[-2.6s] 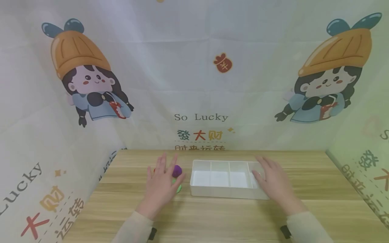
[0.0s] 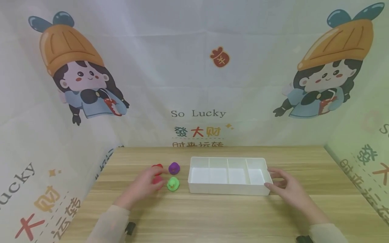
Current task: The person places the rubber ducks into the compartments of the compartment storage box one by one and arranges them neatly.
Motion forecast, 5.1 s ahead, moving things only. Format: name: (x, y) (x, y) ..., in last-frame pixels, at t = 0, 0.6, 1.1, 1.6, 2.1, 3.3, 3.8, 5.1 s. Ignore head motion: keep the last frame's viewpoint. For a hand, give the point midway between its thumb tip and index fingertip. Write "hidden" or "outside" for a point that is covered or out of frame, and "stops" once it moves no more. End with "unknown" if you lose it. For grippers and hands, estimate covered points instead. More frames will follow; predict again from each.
green rubber duck: (173, 184) (173, 184) (174, 184) (174, 184) (175, 178) (185, 168) (195, 166) (212, 166)
left hand: (166, 173) (171, 178) (171, 179) (171, 179) (173, 173) (181, 163) (190, 162) (206, 162)

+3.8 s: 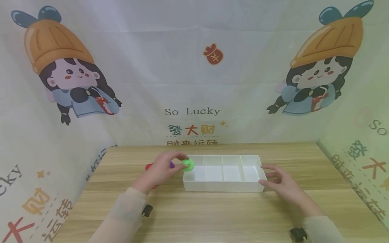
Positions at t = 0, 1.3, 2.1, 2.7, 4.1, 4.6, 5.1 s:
green rubber duck: (189, 165) (206, 165) (218, 166) (228, 165) (251, 163) (253, 167) (253, 171)
left hand: (185, 160) (201, 161) (212, 161) (221, 160) (243, 159) (246, 162) (245, 166)

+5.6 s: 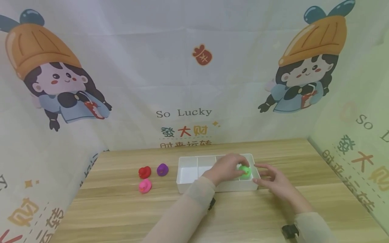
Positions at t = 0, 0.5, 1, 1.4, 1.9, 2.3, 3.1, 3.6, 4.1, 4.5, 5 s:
left hand: (238, 166) (239, 169) (237, 170) (240, 169) (238, 166) (237, 164) (232, 161) (222, 159) (212, 157) (204, 157) (193, 158)

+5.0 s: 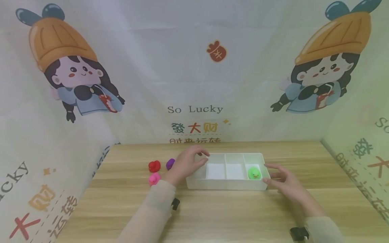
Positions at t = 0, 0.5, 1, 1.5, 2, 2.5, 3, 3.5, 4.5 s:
left hand: (203, 155) (197, 155) (185, 154) (175, 157) (166, 161) (158, 165) (154, 171) (152, 175) (151, 177)

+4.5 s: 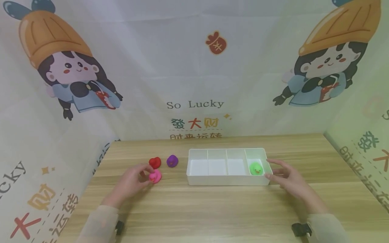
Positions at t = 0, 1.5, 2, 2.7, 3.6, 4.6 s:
pink rubber duck: (156, 176) (164, 164) (174, 159) (186, 156) (205, 156) (228, 159)
left hand: (152, 174) (163, 160) (173, 156) (184, 153) (201, 153) (222, 156)

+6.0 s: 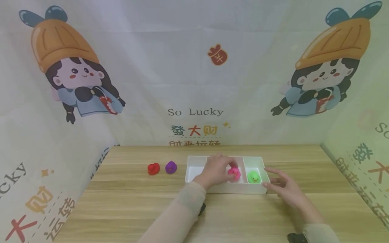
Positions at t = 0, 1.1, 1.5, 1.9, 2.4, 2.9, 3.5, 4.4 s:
left hand: (229, 170) (227, 171) (227, 172) (228, 170) (225, 166) (217, 162) (202, 155) (170, 151)

